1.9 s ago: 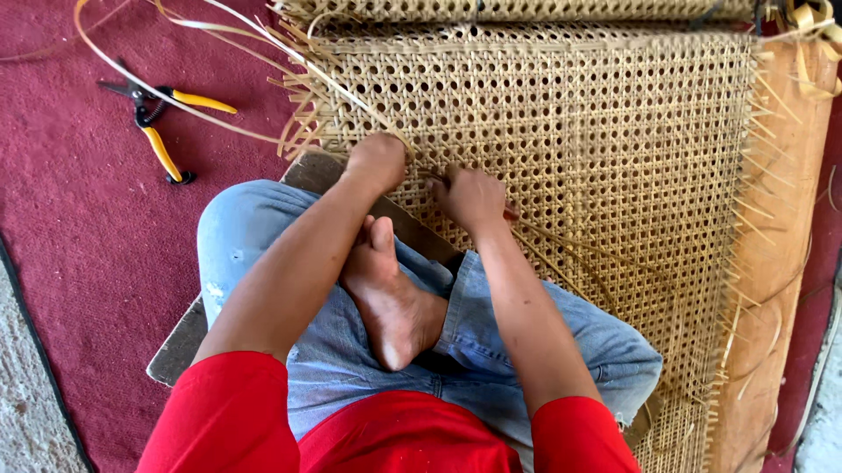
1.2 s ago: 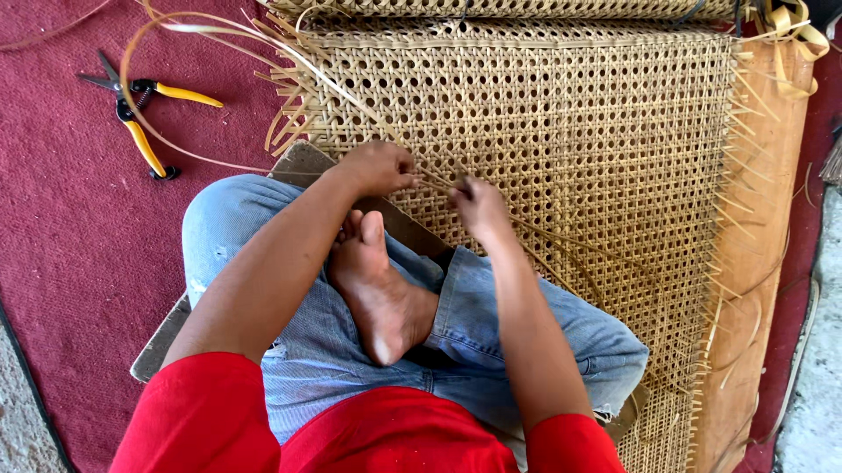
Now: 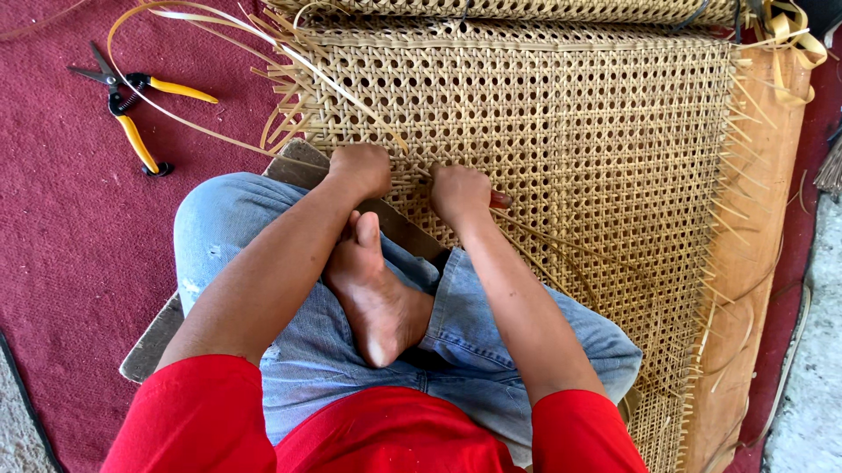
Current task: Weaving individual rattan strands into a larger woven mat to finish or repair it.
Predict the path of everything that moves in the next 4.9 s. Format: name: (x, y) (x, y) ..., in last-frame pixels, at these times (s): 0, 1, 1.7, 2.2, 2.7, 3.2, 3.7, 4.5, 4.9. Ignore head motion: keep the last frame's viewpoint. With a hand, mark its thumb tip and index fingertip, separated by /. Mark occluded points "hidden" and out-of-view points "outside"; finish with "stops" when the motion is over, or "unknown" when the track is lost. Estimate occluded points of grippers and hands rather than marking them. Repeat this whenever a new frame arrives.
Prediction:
red-handled weaving tool: (495, 200) (479, 205) (458, 201) (443, 198) (552, 261) (655, 321) hidden hidden hidden
long rattan strand: (121, 24) (119, 28) (548, 243) (535, 242) (550, 248) (548, 240) (537, 228) stops
left hand: (385, 175)/(377, 176) (372, 166)/(374, 148) (393, 126)/(386, 123) (380, 117)/(368, 120) (395, 130)/(391, 127) (401, 164)/(406, 161) (203, 176)/(192, 164) (112, 365)/(53, 445) (136, 395)/(106, 432)
right hand: (442, 186)/(437, 187) (472, 219)/(475, 223) (611, 257)/(640, 244) (448, 200)/(448, 207) (485, 235)/(480, 232) (649, 318)/(653, 315) (655, 362)/(656, 366) (593, 404)/(602, 416) (543, 352)/(544, 356)

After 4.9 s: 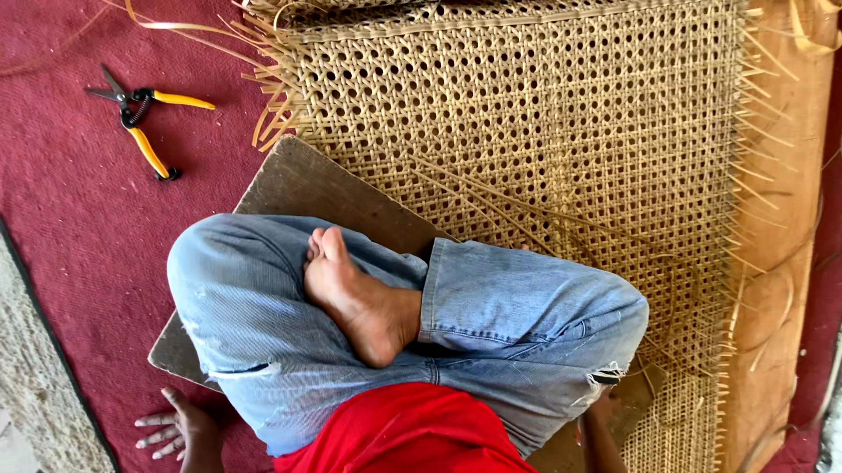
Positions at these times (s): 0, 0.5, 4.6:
long rattan strand: (526, 208) (526, 208) (515, 233)
right hand: (531, 332)/(539, 338) (461, 215)/(445, 206) (493, 266)/(536, 228)

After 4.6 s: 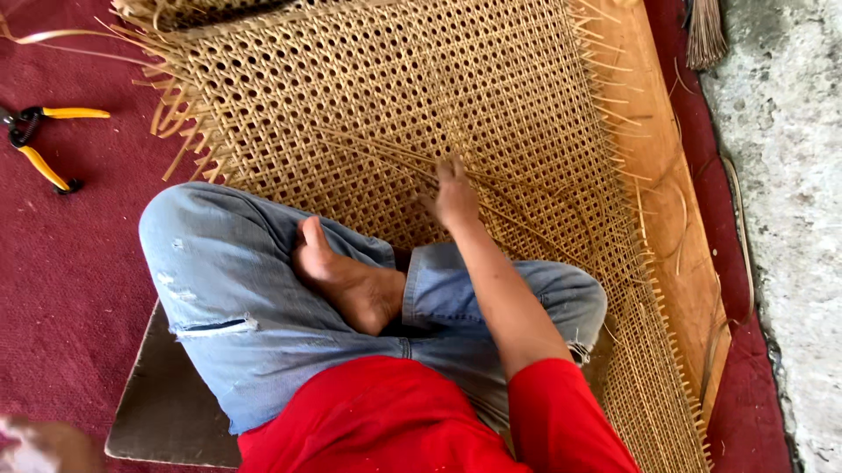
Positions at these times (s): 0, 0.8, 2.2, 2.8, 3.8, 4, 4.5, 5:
red-handled weaving tool: hidden (521, 207) (583, 137) (414, 182) (513, 185) (466, 191) (448, 201) (419, 194)
long rattan strand: (421, 168) (433, 158) (438, 125) (433, 159) (406, 145) (402, 172) (227, 164) (123, 75)
pair of loose rattan strands: (507, 208) (446, 163) (507, 158) stops
right hand: (408, 198)/(439, 163) (483, 187)/(479, 185) (564, 155)/(608, 127) (363, 163)/(367, 152) (490, 183)/(492, 189) (443, 191)/(447, 196) (425, 204)/(426, 200) (397, 199)/(400, 198)

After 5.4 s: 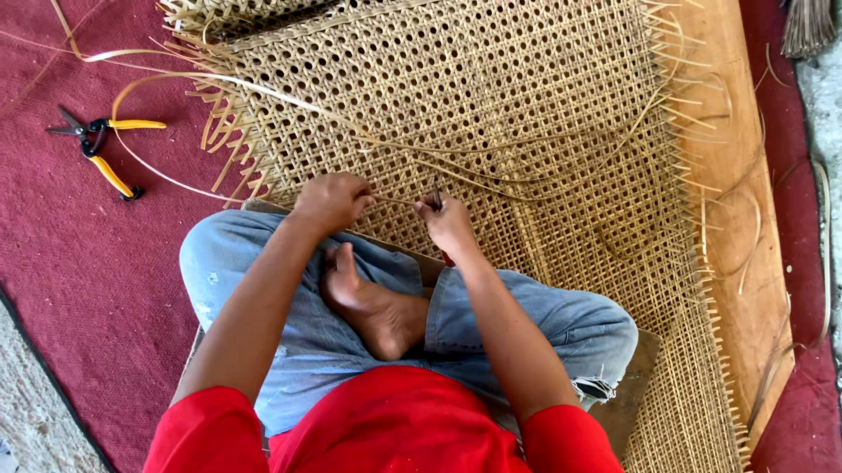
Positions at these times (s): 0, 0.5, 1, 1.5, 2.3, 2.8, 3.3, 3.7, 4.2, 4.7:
red-handled weaving tool: (437, 206) (440, 191) (443, 178) (446, 191) (454, 178) (414, 167) (394, 145) (394, 145) (464, 183) (415, 160)
long rattan strand: (116, 108) (123, 103) (122, 93) (101, 81) (205, 77) (172, 99) (164, 104) (168, 101) (164, 108) (173, 105)
left hand: (376, 204)/(370, 198) (351, 166)/(347, 169) (349, 163)/(348, 167) (351, 161)/(348, 164) (389, 163)/(386, 141) (371, 162)/(364, 166) (363, 166)/(356, 170) (359, 168)/(355, 177) (354, 166)/(344, 169) (372, 169)/(367, 170)
right hand: (416, 207)/(415, 211) (414, 193)/(422, 201) (396, 167)/(398, 178) (392, 166)/(401, 175) (431, 179)/(430, 185) (398, 173)/(400, 174) (384, 169)/(398, 171) (379, 167)/(404, 170) (412, 168)/(412, 171) (403, 168)/(414, 166)

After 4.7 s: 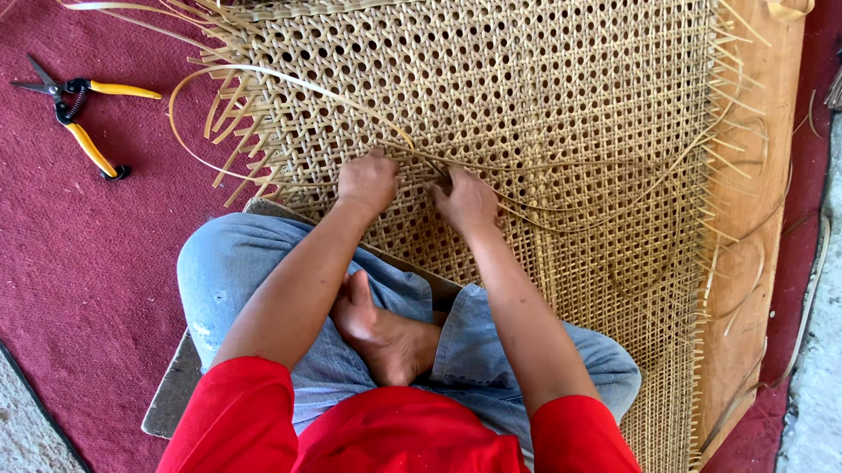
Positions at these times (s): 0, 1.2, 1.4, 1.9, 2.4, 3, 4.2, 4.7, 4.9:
red-handled weaving tool: (445, 181) (468, 204) (445, 188) (500, 236) (507, 210) (475, 213) (493, 223) (561, 249) (458, 215)
long rattan strand: (174, 95) (259, 71) (252, 72) (256, 72) (256, 75) (266, 80) (452, 202) (495, 226) (446, 202)
left hand: (396, 184)/(389, 183) (426, 197)/(415, 197) (405, 182)/(394, 189) (396, 194)/(387, 198) (393, 193)/(388, 195) (425, 188)/(422, 185) (364, 136)/(359, 134) (401, 168)/(404, 159) (395, 172)/(409, 168)
right hand: (431, 189)/(442, 186) (457, 210)/(454, 212) (427, 195)/(433, 201) (438, 193)/(449, 200) (446, 193)/(448, 193) (466, 223)/(471, 224) (479, 226)/(484, 232) (542, 252)/(557, 239) (454, 224)/(461, 216)

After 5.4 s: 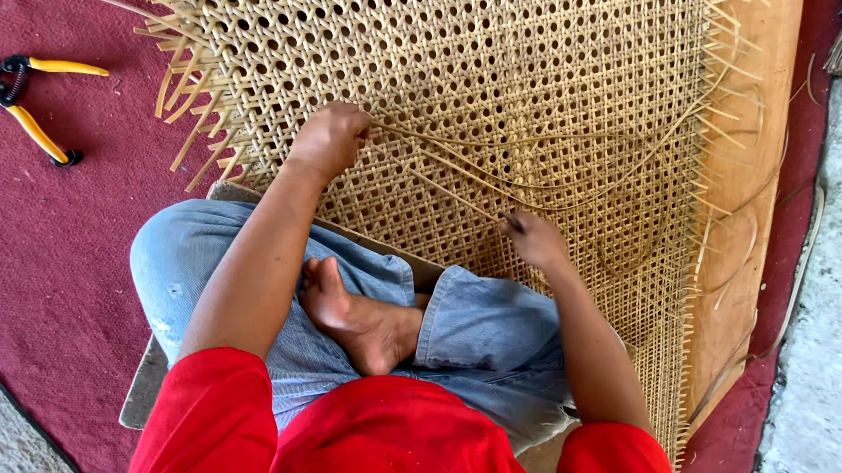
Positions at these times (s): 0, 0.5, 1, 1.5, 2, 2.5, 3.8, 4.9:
red-handled weaving tool: (513, 223) (587, 264) (618, 274) (519, 236) (463, 210) (503, 213) (482, 205) (515, 211)
long rattan strand: (454, 196) (500, 220) (482, 243) (432, 214) (255, 86) (249, 65) (279, 114) (281, 103)
left hand: (361, 138)/(360, 140) (417, 206)/(433, 173) (382, 219)/(345, 215) (359, 210)/(347, 208) (433, 212)/(425, 216) (415, 196)/(402, 197) (428, 207)/(417, 208) (415, 201)/(402, 209)
right hand: (503, 230)/(507, 238) (569, 261)/(565, 258) (605, 266)/(600, 271) (498, 245)/(501, 239) (443, 214)/(447, 228) (452, 196)/(452, 196) (464, 219)/(466, 216) (467, 201)/(463, 203)

